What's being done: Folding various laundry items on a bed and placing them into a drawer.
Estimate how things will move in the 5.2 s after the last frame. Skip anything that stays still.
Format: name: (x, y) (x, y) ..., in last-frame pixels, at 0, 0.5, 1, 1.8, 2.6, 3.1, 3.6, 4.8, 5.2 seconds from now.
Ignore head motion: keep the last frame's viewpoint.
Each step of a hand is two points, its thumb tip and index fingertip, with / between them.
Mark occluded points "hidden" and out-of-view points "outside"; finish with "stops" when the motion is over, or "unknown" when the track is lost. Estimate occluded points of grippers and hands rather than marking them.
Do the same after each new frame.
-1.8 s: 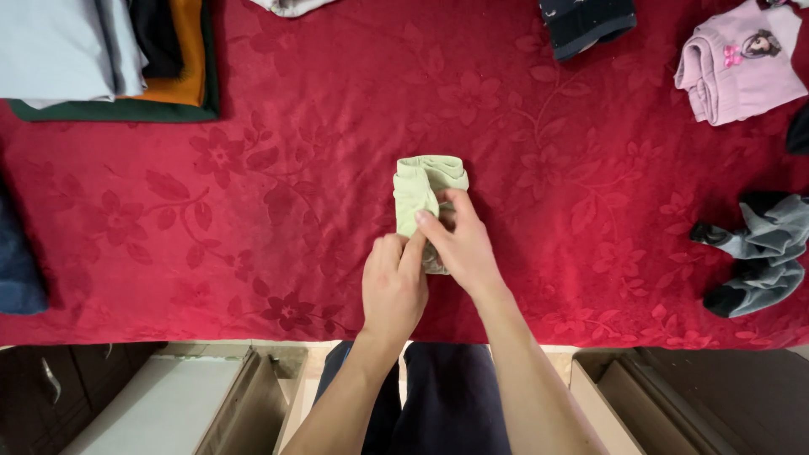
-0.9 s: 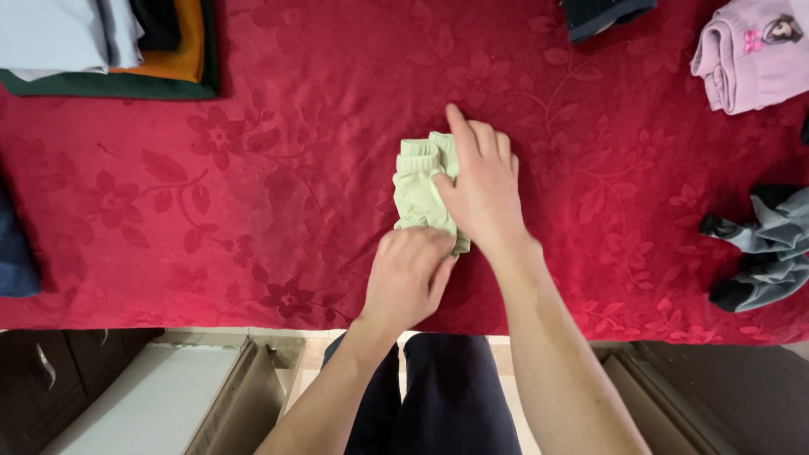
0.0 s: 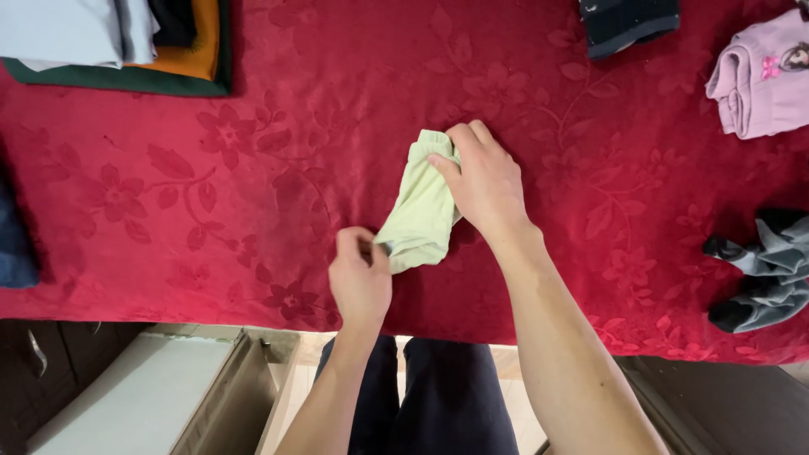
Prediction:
light green underwear: (421, 205) (414, 196) (400, 235) (395, 238) (407, 241) (445, 276) (632, 247) (512, 264) (19, 186)
left hand: (376, 244)/(369, 236) (442, 274)/(436, 217) (352, 275)/(356, 255) (360, 237)/(364, 225) (400, 206)/(393, 199) (457, 240)/(455, 228) (587, 230)/(564, 200) (503, 240)/(488, 229) (96, 174)/(107, 154)
right hand: (435, 156)/(451, 143) (422, 171)/(436, 156) (408, 291)/(393, 275) (419, 258)/(410, 242) (403, 304)/(374, 262) (445, 270)/(451, 233) (596, 240)/(602, 200) (508, 245)/(505, 196) (165, 173)/(177, 163)

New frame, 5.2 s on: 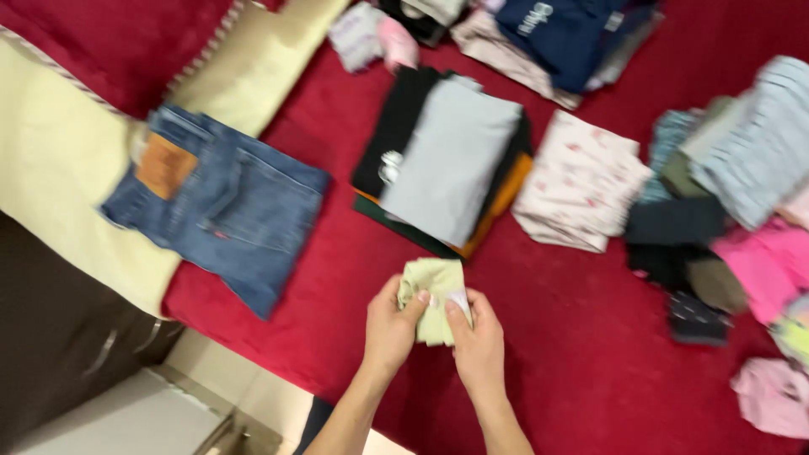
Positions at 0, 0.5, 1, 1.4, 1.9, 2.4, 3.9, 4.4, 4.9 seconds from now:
light green underwear: (434, 298) (388, 176) (534, 291) (741, 421) outside outside outside stops
left hand: (425, 292)/(426, 281) (372, 174)/(378, 161) (527, 281)/(529, 270) (649, 379)/(652, 375) outside outside outside unknown
right hand: (448, 303)/(444, 296) (444, 242)/(452, 229) (536, 299)/(535, 287) (749, 428)/(743, 424) (787, 410)/outside outside outside outside outside

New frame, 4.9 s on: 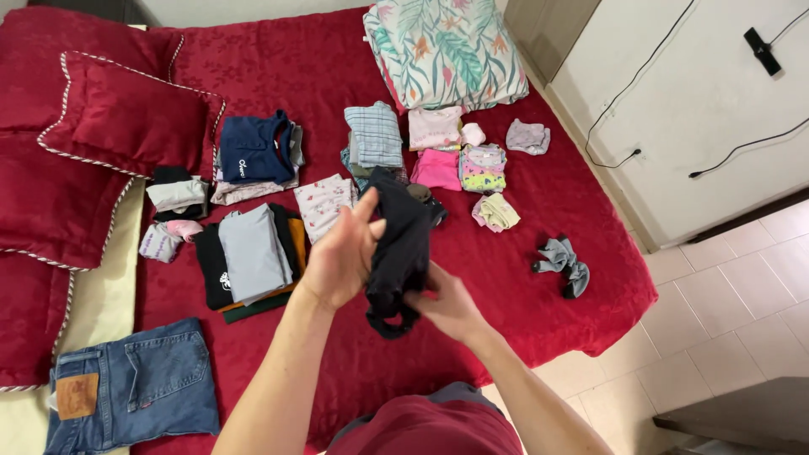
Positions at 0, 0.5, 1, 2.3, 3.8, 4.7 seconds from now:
black underwear: (398, 253) (389, 247) (404, 232) (397, 264) (405, 238) (434, 257)
left hand: (341, 202)/(385, 185) (340, 211)/(378, 194) (356, 227)/(356, 220) (361, 244)/(360, 252) (300, 209)/(302, 188) (363, 270)/(364, 263)
right hand: (409, 296)/(407, 260) (404, 269)/(402, 243) (449, 207)/(449, 204) (417, 235)/(407, 233) (527, 235)/(535, 233) (527, 244)/(518, 246)

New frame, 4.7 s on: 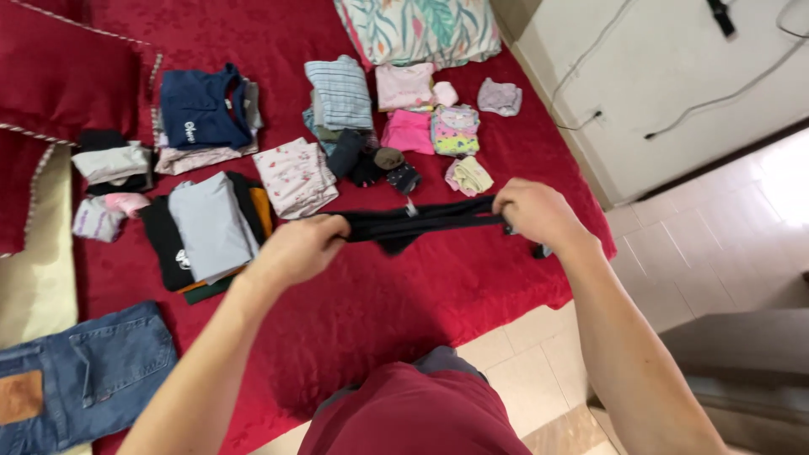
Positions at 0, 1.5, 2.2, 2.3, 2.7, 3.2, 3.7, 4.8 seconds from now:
black underwear: (415, 225) (553, 216) (493, 198) (507, 191) (495, 200) (462, 193) (430, 215) (388, 247)
left hand: (342, 242)/(342, 235) (563, 321)/(553, 313) (429, 221)/(427, 219) (450, 224)/(452, 214) (416, 229)/(427, 204) (398, 213)/(389, 204) (335, 229)/(347, 199) (311, 241)/(288, 242)
right hand: (510, 209)/(501, 211) (572, 173)/(566, 172) (572, 172)/(560, 170) (581, 158)/(571, 162) (572, 169)/(562, 173) (534, 174)/(523, 171) (531, 191)/(519, 190) (478, 219)/(475, 210)

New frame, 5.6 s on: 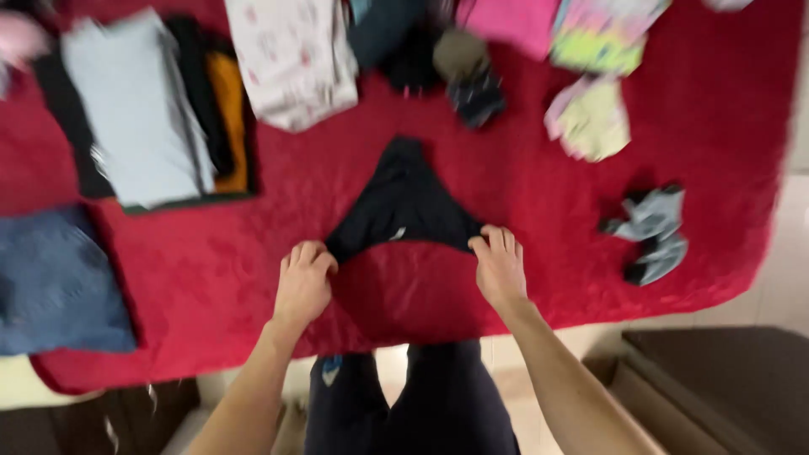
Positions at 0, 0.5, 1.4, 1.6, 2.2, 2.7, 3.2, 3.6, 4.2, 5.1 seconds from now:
black underwear: (404, 202) (405, 210) (393, 205) (398, 197) (388, 221) (398, 238) (403, 231) (396, 230) (380, 241) (243, 231)
left hand: (322, 283)/(333, 274) (428, 223)/(430, 179) (356, 242)/(346, 245) (404, 244)/(400, 231) (431, 266)/(415, 230) (374, 272)/(368, 269) (398, 236)/(400, 213) (385, 255)/(359, 241) (363, 247)/(368, 234) (217, 242)/(209, 245)
right hand: (481, 258)/(472, 250) (467, 238)/(480, 237) (389, 258)/(380, 235) (427, 254)/(419, 243) (398, 221)/(387, 203) (415, 271)/(400, 242) (423, 264)/(408, 242) (418, 228)/(437, 194) (414, 254)/(414, 241) (244, 227)/(247, 210)

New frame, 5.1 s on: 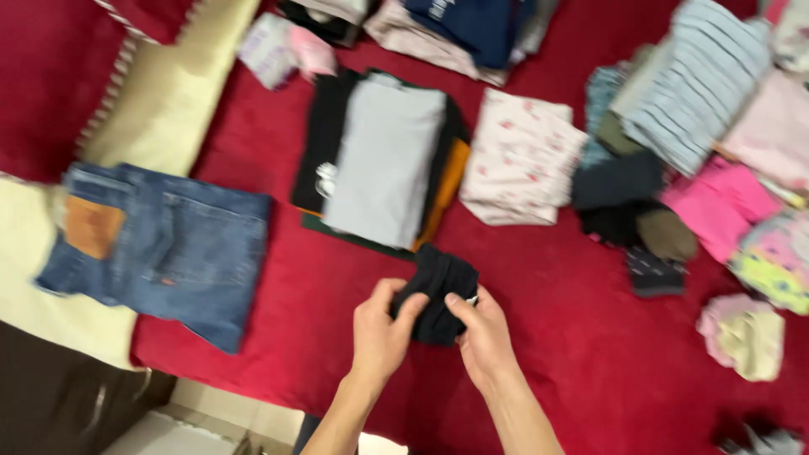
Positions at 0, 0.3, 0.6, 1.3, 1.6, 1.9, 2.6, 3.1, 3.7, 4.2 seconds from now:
black underwear: (437, 294) (373, 129) outside outside stops
gray and black sock: (765, 440) (765, 440) (765, 440) (765, 440) (765, 440) (765, 440) (688, 419) (593, 411) (598, 445) outside
gray and black sock: outside outside outside outside outside outside outside (727, 443) stops
left hand: (425, 299)/(411, 296) (293, 180)/(293, 171) (248, 27)/(246, 14) (381, 148)/(380, 140) (527, 253)/(525, 241) (674, 364)/(667, 352) (647, 409)/(651, 414) (547, 424)/(536, 399) outside/(560, 439) outside
right hand: (451, 295)/(448, 276) (385, 132)/(390, 109) outside (467, 198)/(473, 185) (572, 291)/(584, 278) (683, 406)/(698, 397) outside (642, 446)/(647, 439) outside/(586, 431) outside

